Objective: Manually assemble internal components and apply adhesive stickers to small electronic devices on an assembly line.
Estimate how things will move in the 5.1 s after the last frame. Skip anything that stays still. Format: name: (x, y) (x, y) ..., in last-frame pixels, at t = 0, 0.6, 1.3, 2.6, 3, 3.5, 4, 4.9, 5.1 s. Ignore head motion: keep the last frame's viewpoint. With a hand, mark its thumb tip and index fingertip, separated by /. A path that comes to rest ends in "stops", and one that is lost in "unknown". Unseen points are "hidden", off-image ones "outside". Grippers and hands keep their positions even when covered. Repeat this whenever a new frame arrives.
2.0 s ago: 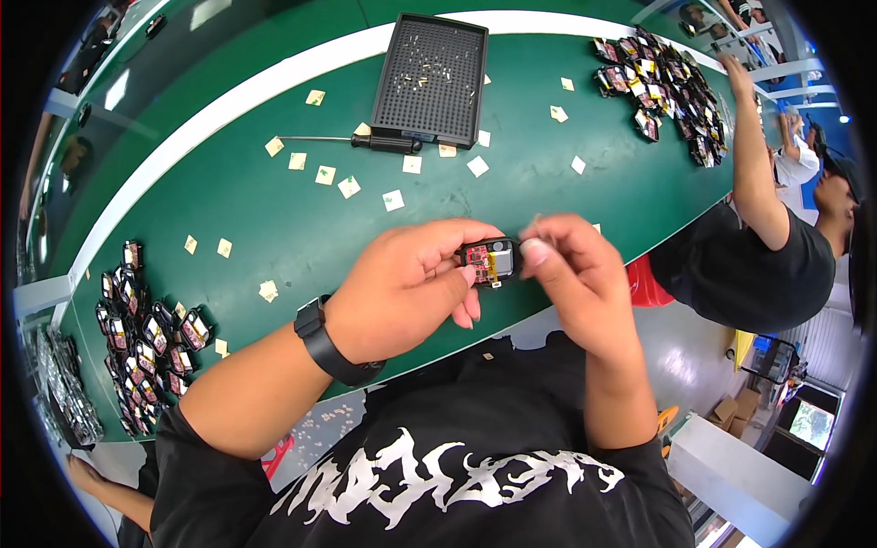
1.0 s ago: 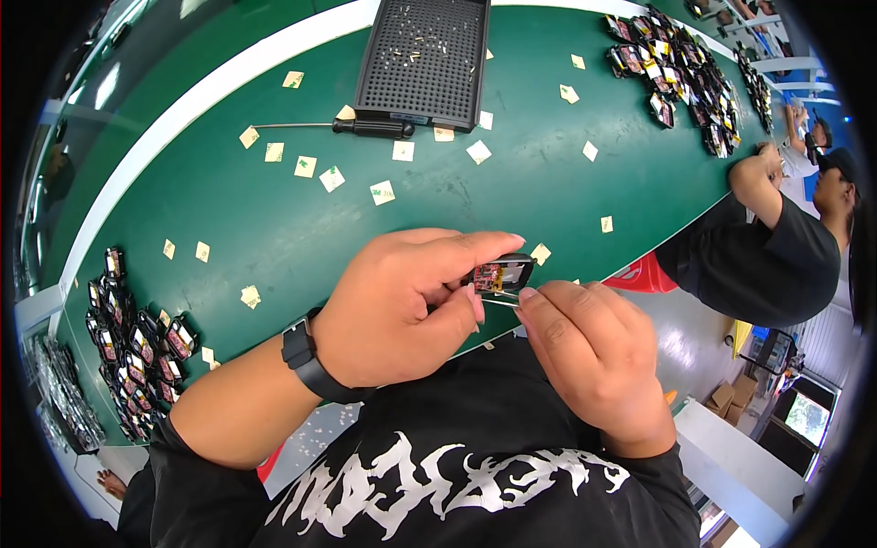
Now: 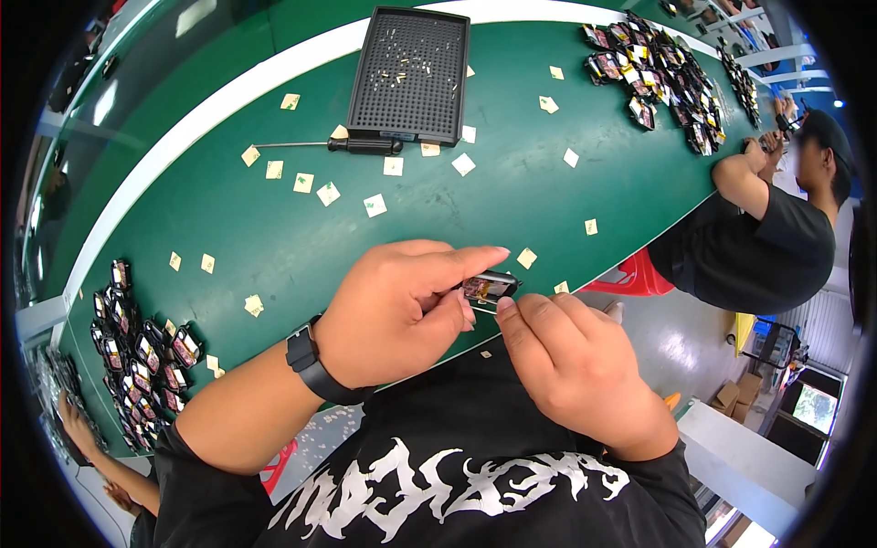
small black device with red circuit board: (489, 286) (461, 281) (104, 346) hidden hidden hidden hidden hidden hidden
small black device with red circuit board: hidden hidden (640, 114) (457, 249) (468, 265) (492, 276) (485, 268) (493, 287) (498, 286)
metal tweezers: (491, 308) (639, 166) (645, 133) (558, 306) (549, 286) (547, 285) (556, 282) (555, 294) (566, 286)
left hand: (445, 301)/(500, 258) (455, 291)/(474, 266) (102, 345)/(98, 338) (467, 271)/(482, 235) (475, 285)/(489, 256) (484, 297)/(502, 258) (487, 290)/(518, 276) (494, 304)/(512, 312) (499, 307)/(521, 289)
right hand: (526, 335)/(518, 302) (631, 160)/(648, 144) (637, 126)/(647, 119) (530, 297)/(551, 318) (543, 306)/(557, 291) (515, 308)/(537, 305) (539, 309)/(553, 289) (534, 325)/(549, 304) (538, 319)/(548, 280)

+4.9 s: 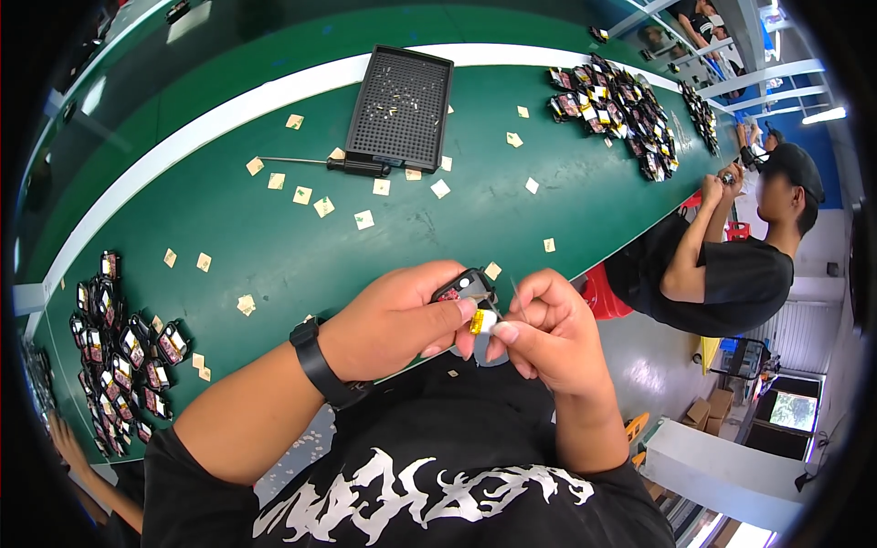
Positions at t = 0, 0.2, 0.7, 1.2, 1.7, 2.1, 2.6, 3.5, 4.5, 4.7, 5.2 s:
small black device with red circuit board: (466, 290) (469, 292) (464, 286) (464, 286) (467, 288) (476, 290) (466, 291) (465, 290) (468, 312) (470, 315) (471, 321)
metal tweezers: (519, 297) (529, 291) (528, 289) (518, 297) (525, 298) (534, 277) (535, 285) (542, 327) (500, 341) (509, 331) (490, 344)
left hand: (467, 305)/(482, 313) (470, 309)/(489, 296) (460, 301)/(480, 263) (456, 301)/(484, 273) (461, 302)/(485, 260) (461, 307)/(488, 265) (454, 313)/(480, 266) (447, 311)/(478, 251) (443, 330)/(494, 269) (437, 333)/(497, 268) (433, 337)/(492, 282)
right hand: (502, 324)/(515, 306) (506, 319)/(513, 286) (489, 302)/(492, 293) (482, 304)/(487, 304) (483, 301)/(474, 297) (484, 293)/(497, 277) (499, 294)/(497, 277) (509, 331)/(546, 325) (530, 348)/(522, 323) (538, 343)/(533, 319) (515, 343)/(512, 326)

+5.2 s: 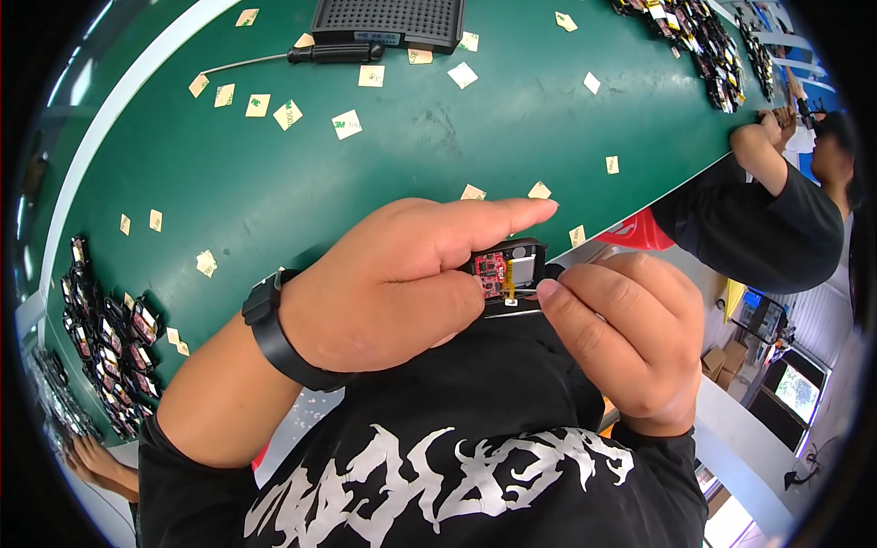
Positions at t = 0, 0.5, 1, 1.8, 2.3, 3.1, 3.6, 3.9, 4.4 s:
small black device with red circuit board: (506, 270) (503, 280) (505, 287) (495, 282) (499, 286) (493, 271) (492, 268) (492, 266) (490, 261)
metal tweezers: (532, 303) (528, 315) (534, 318) (532, 309) (535, 313) (529, 301) (550, 291) (535, 292) (534, 292)
left hand: (451, 293)/(538, 213) (454, 300)/(539, 235) (465, 330)/(542, 245) (479, 303)/(527, 250) (484, 313)/(531, 260) (459, 293)/(527, 247) (467, 281)/(526, 250) (468, 278)/(527, 247) (464, 271)/(526, 244)
right hand: (564, 301)/(565, 283) (565, 325)/(561, 292) (566, 326)/(573, 290) (548, 321)/(562, 293) (552, 325)/(569, 296) (547, 321)/(565, 289) (578, 320)/(592, 289) (570, 323)/(572, 294) (561, 324)/(565, 299)

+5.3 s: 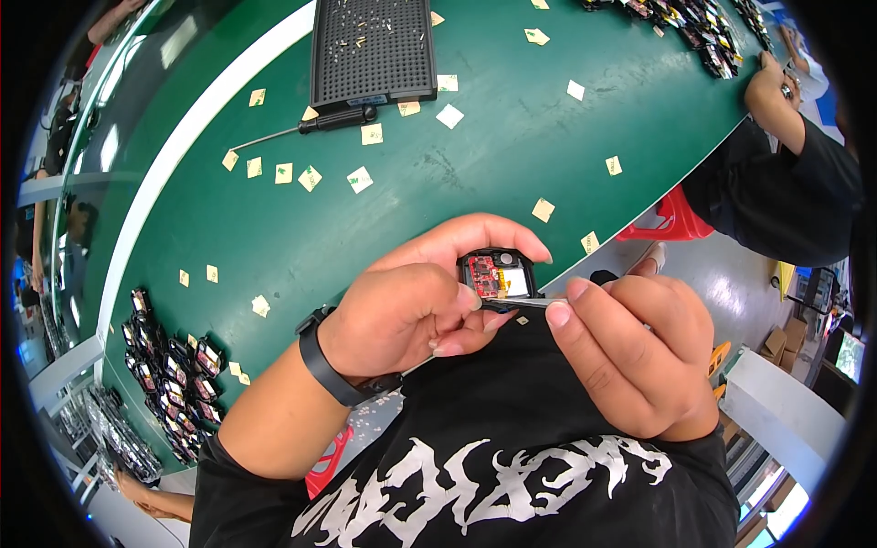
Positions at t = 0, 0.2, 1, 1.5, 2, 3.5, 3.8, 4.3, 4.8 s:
small black device with red circuit board: (496, 278) (499, 281) (506, 301) (505, 305) (504, 310) (508, 328) (504, 325) (512, 325) (520, 328)
metal tweezers: (540, 303) (537, 309) (557, 328) (549, 331) (556, 333) (533, 350) (529, 350) (536, 354) (581, 342)
left hand: (466, 294)/(532, 254) (470, 318)/(535, 259) (473, 345)/(540, 276) (483, 352)/(544, 278) (472, 366)/(538, 283) (471, 372)/(539, 308) (476, 370)/(537, 306) (511, 358)/(545, 297) (520, 351)/(547, 305)
right hand: (577, 329)/(572, 303) (580, 338)/(578, 303) (593, 350)/(589, 323) (584, 345)/(580, 325) (589, 353)/(592, 325) (574, 367)/(567, 340) (571, 370)/(563, 342) (579, 370)/(572, 349) (555, 362)/(566, 309)

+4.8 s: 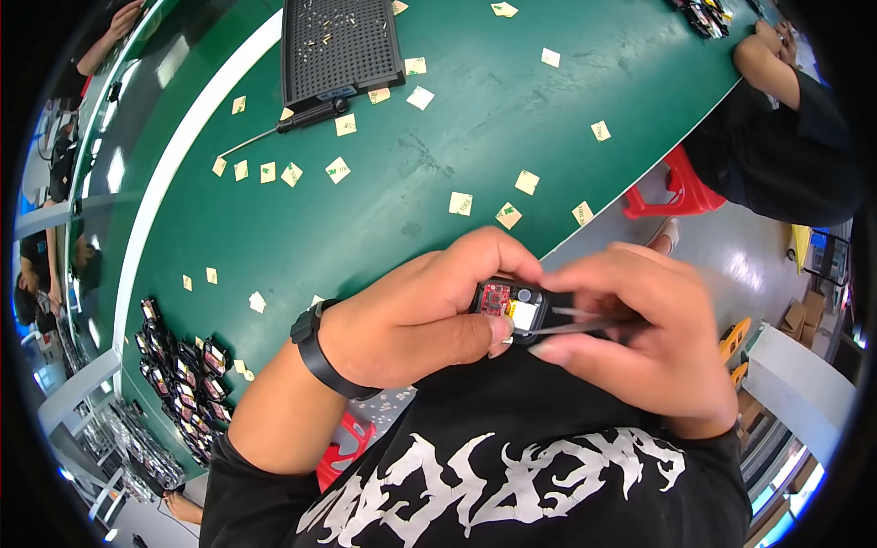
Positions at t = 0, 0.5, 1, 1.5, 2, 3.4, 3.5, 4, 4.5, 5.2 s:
small black device with red circuit board: (510, 308) (519, 282) (528, 284) (539, 277) (539, 278) (543, 261) (561, 254) (434, 254) (160, 386) hidden
metal tweezers: (575, 321) (603, 289) (610, 278) (572, 294) (553, 305) (565, 296) (586, 286) (588, 208) outside outside
left hand: (511, 332)/(538, 283) (512, 296)/(529, 262) (496, 301)/(537, 257) (490, 298)/(540, 255) (491, 298)/(539, 255) (530, 294)/(552, 239) (542, 285)/(557, 240) (419, 267)/(422, 220) (161, 382)/(152, 375) (208, 261)/(182, 236)
right hand: (549, 344)/(556, 285) (543, 292)/(553, 271) (554, 291)/(559, 268) (582, 307)/(588, 271) (587, 322)/(582, 285) (591, 306)/(587, 280) (603, 301)/(602, 278) (603, 212)/(603, 199) (589, 0)/outside outside

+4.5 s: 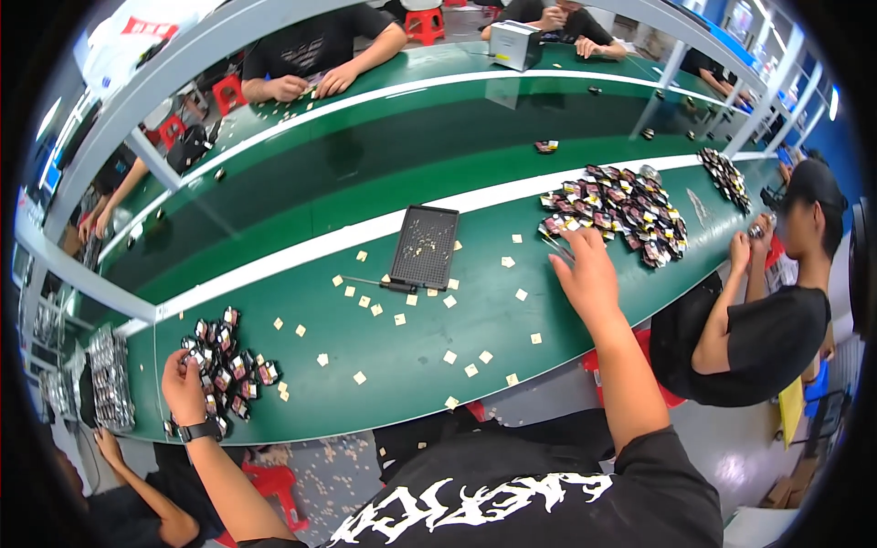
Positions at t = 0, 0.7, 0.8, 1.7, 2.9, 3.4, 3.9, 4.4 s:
small black device with red circuit board: hidden (545, 220) (546, 221) (455, 330) (467, 346) stops
metal tweezers: (559, 248) (538, 238) (540, 239) (501, 352) (501, 357) (508, 363) (492, 360) (492, 360)
left hand: (192, 361)/(187, 352) (316, 323)/(308, 301) (379, 336)/(379, 318) (457, 339)/(466, 326) (456, 357)/(466, 340) stops
right hand: (560, 255)/(565, 240) (557, 241)/(554, 231) (559, 243)/(556, 231) (504, 360)/(504, 345) (487, 368)/(499, 366) (488, 370)/(506, 372) (485, 367)/(499, 362) (482, 368)/(497, 361)

